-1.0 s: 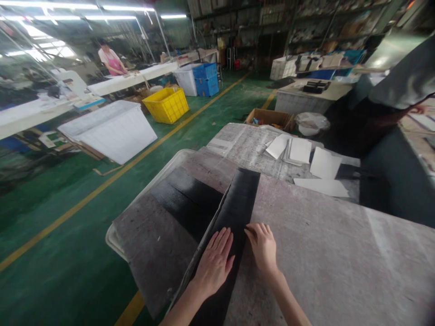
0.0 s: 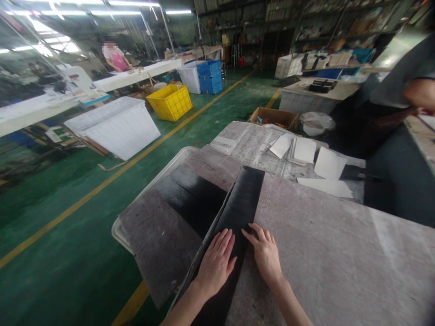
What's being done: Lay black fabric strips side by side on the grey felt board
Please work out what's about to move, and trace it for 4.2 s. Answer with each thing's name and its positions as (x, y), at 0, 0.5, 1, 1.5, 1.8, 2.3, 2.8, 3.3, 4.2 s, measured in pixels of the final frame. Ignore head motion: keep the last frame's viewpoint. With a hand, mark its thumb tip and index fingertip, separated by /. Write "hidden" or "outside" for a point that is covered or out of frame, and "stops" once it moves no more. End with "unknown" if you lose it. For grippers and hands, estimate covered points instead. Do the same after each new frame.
right hand: (257, 242)/(242, 229) (257, 240)/(243, 229) (259, 250)/(244, 234) (257, 251)/(241, 239) (254, 254)/(239, 241) (256, 254)/(239, 241) (255, 256)/(241, 244) (253, 262)/(237, 247) (253, 263)/(236, 249)

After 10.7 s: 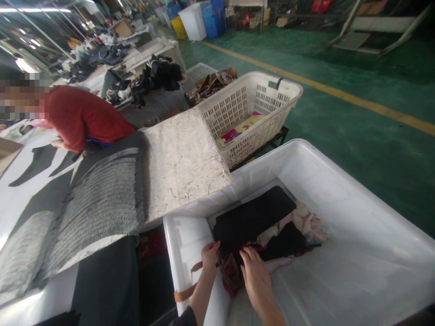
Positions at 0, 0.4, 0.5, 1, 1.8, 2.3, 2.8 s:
black fabric strip: (254, 218) (253, 215) (253, 215) (253, 216) (271, 229) (331, 289) outside
left hand: (216, 237)/(218, 242) (222, 238)/(218, 242) (226, 239)/(223, 238) (229, 236)/(227, 228) (257, 261)/(255, 230) (290, 319)/(279, 272) outside
right hand: (248, 263)/(239, 250) (238, 250)/(229, 234) (238, 251)/(229, 234) (247, 245)/(240, 225) (286, 243)/(281, 219) outside/(314, 292) unknown

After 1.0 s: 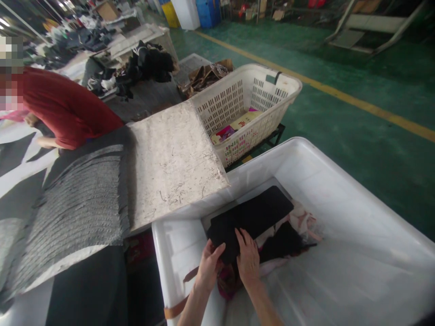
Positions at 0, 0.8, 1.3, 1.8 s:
black fabric strip: (249, 219) (270, 234) (337, 304) outside
left hand: (225, 243)/(222, 233) (257, 277)/(253, 238) outside/(283, 291) outside
right hand: (244, 250)/(236, 229) (286, 251)/(281, 224) outside/(320, 311) unknown

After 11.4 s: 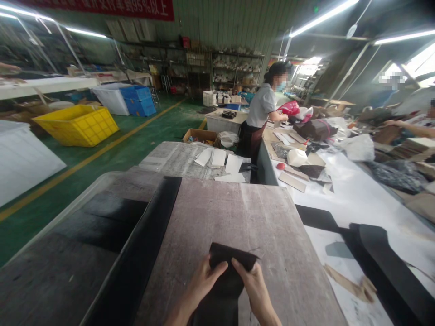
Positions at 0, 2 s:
right hand: (235, 260)/(231, 254) (232, 253)/(228, 244)

